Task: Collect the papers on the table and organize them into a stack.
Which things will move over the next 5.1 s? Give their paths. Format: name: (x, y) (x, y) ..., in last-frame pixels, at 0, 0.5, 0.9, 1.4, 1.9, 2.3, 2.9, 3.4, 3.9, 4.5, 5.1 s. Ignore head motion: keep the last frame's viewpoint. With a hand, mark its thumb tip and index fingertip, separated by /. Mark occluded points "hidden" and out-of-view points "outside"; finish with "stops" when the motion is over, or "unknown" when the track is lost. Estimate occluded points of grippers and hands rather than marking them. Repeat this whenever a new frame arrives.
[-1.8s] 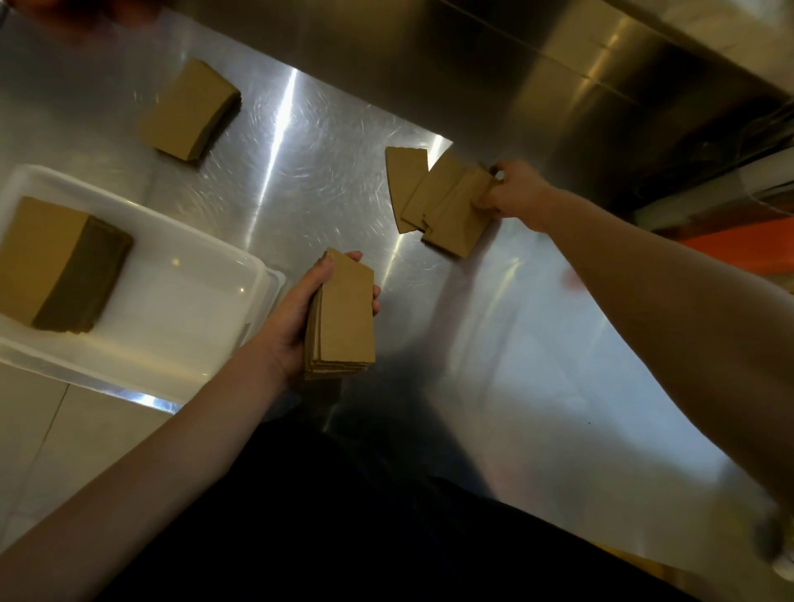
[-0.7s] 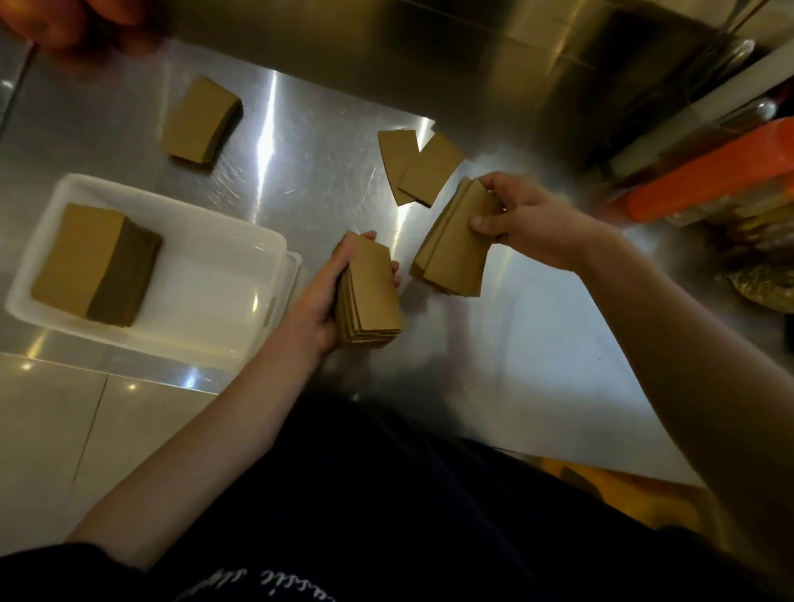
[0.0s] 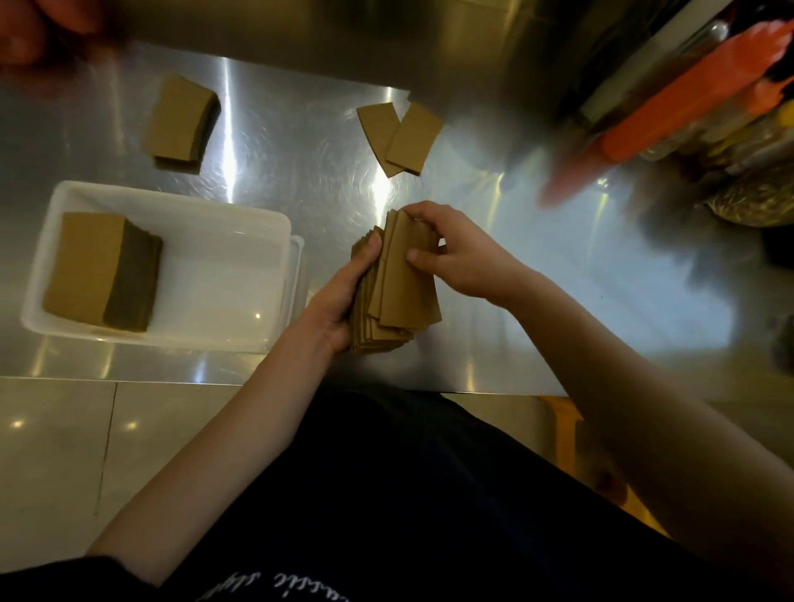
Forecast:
thick stack of brown paper sleeves: (372, 304) (417, 321) (404, 325) (358, 316) (345, 302) (336, 265) (330, 207) (303, 168) (269, 160) (252, 197) (194, 232)
small bunch of brown paper sleeves: (408, 269) (436, 312) hidden hidden hidden hidden hidden hidden hidden hidden hidden
brown paper sleeve: (414, 137) (414, 137) (414, 137) (414, 137) (414, 137) (414, 137) (413, 137) (408, 130) (392, 159) (326, 143) (216, 224)
brown paper sleeve: (378, 135) (378, 135) (378, 135) (378, 135) (378, 135) (378, 135) (378, 135) (378, 135) (376, 158) (288, 132) hidden
left hand: (383, 240)/(411, 256) (416, 273)/(432, 279) (406, 277)/(403, 272) (363, 263)/(368, 261) (350, 252)/(357, 248) (312, 220)/(330, 197) (296, 148)/(322, 140) (270, 110)/(297, 109) (234, 108)/(264, 102) (208, 142)/(245, 133) (130, 178)/(189, 157)
right hand: (406, 248)/(401, 209) (432, 288)/(427, 278) (411, 312)/(412, 286) (362, 328)/(374, 284) (341, 318)/(353, 275) (387, 188)/(385, 181) (410, 138)/(425, 111) (410, 121)/(414, 90) (385, 152)/(386, 113) (326, 124)/(311, 87) (194, 188)/(213, 123)

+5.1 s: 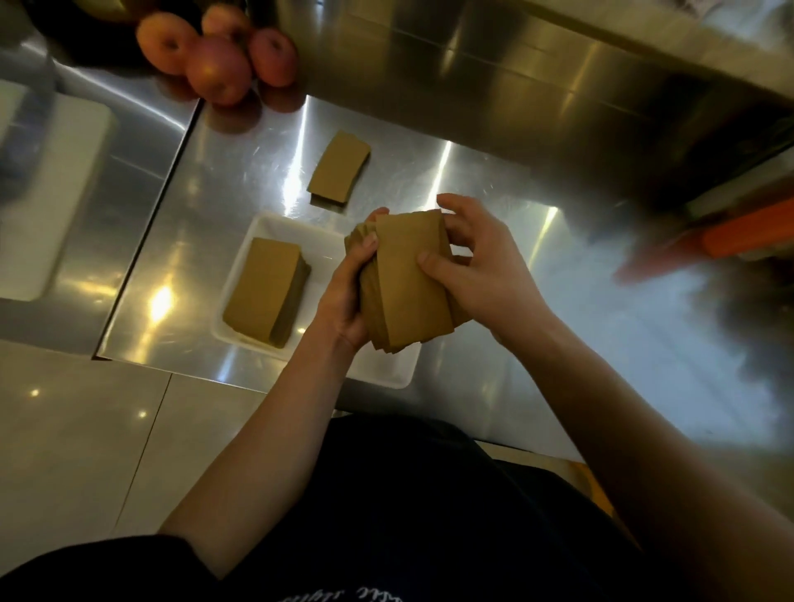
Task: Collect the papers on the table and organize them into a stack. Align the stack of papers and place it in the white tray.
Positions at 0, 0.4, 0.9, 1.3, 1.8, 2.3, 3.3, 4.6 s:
thick stack of brown paper sleeves: (399, 282) (373, 295) (386, 286) (403, 265) (365, 178) (351, 138) (347, 144) (353, 172)
left hand: (386, 238)/(396, 216) (365, 251)/(366, 219) (382, 236)/(386, 237) (401, 208)/(367, 214) (363, 150)/(339, 142) (349, 122)/(344, 133) (348, 126)/(335, 132) (353, 170)/(341, 170)
right hand: (416, 248)/(435, 196) (400, 262)/(407, 232) (416, 255)/(408, 235) (437, 236)/(428, 217) (391, 155)/(389, 149) (367, 128)/(360, 124) (362, 133)/(358, 137) (361, 166)/(366, 167)

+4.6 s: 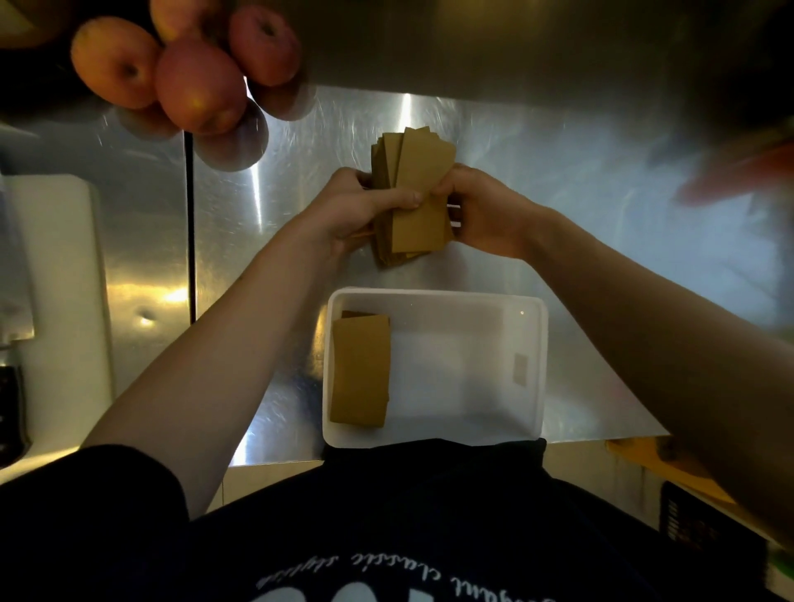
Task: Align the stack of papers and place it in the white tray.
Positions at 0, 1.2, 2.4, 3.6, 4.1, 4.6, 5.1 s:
thick stack of brown paper sleeves: (413, 195) (503, 199) (511, 192) (524, 195) stops
left hand: (421, 201)/(391, 189) (513, 245)/(484, 161) (509, 234)/(478, 145) (533, 234)/(503, 151) (533, 233)/(502, 152) (528, 233)/(495, 151) (532, 237)/(496, 158)
right hand: (428, 191)/(422, 179) (506, 238)/(522, 167) (494, 242)/(515, 166) (517, 244)/(546, 161) (539, 218)/(532, 171) (547, 222)/(532, 171) (552, 216)/(539, 169)

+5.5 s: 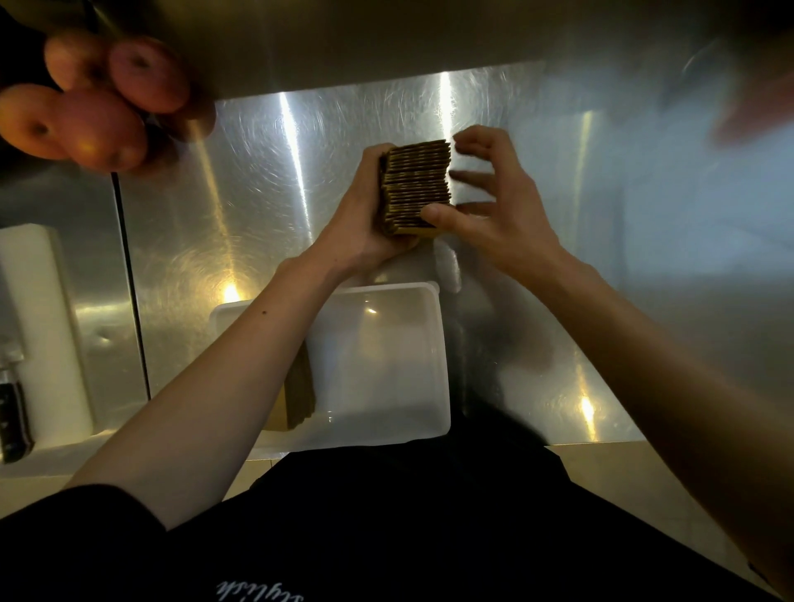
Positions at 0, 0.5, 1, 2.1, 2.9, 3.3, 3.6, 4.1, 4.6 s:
brown paper sleeve: hidden hidden (432, 203) (548, 169) (445, 222) (426, 230) hidden hidden hidden
left hand: (430, 235)/(396, 155) (423, 230)/(394, 153) (424, 229)/(393, 151) (425, 223)/(396, 154) (440, 229)/(402, 146) (414, 253)/(412, 145) (442, 234)/(408, 147) (427, 234)/(384, 130) (437, 211)/(388, 122)
right hand: (426, 207)/(451, 147) (445, 189)/(448, 188) (467, 183)/(463, 184) (618, 205)/(611, 174) (465, 201)/(469, 195) (445, 210)/(458, 203) (421, 225)/(449, 190) (407, 226)/(417, 146) (419, 222)/(428, 148)

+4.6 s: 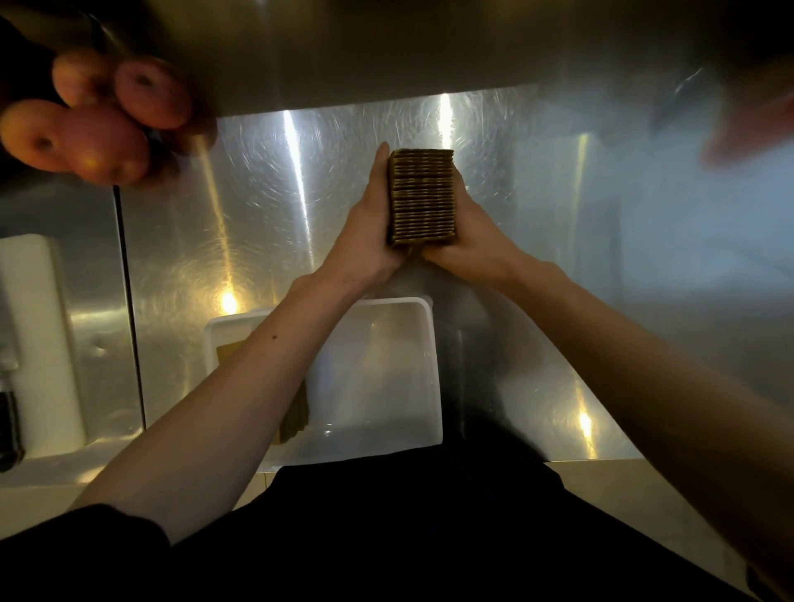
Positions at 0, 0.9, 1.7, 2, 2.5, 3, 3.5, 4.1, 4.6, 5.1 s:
thick stack of brown paper sleeves: (422, 196) (421, 199) (424, 191) (425, 193) (421, 187) (422, 208) (384, 353) (381, 377) (403, 359) (402, 362)
left hand: (432, 228)/(385, 142) (429, 233)/(391, 157) (420, 235)/(406, 163) (421, 238)/(405, 165) (427, 244)/(407, 174) (414, 259)/(397, 175) (367, 389)/(369, 312) (376, 406)/(370, 358) (402, 375)/(381, 354) (402, 378)/(391, 349)
right hand: (414, 239)/(424, 167) (407, 240)/(423, 168) (416, 234)/(422, 167) (416, 238)/(423, 169) (411, 232)/(420, 164) (422, 232)/(428, 165) (387, 397)/(395, 346) (389, 387)/(405, 351) (440, 356)/(427, 354) (439, 352)/(433, 352)

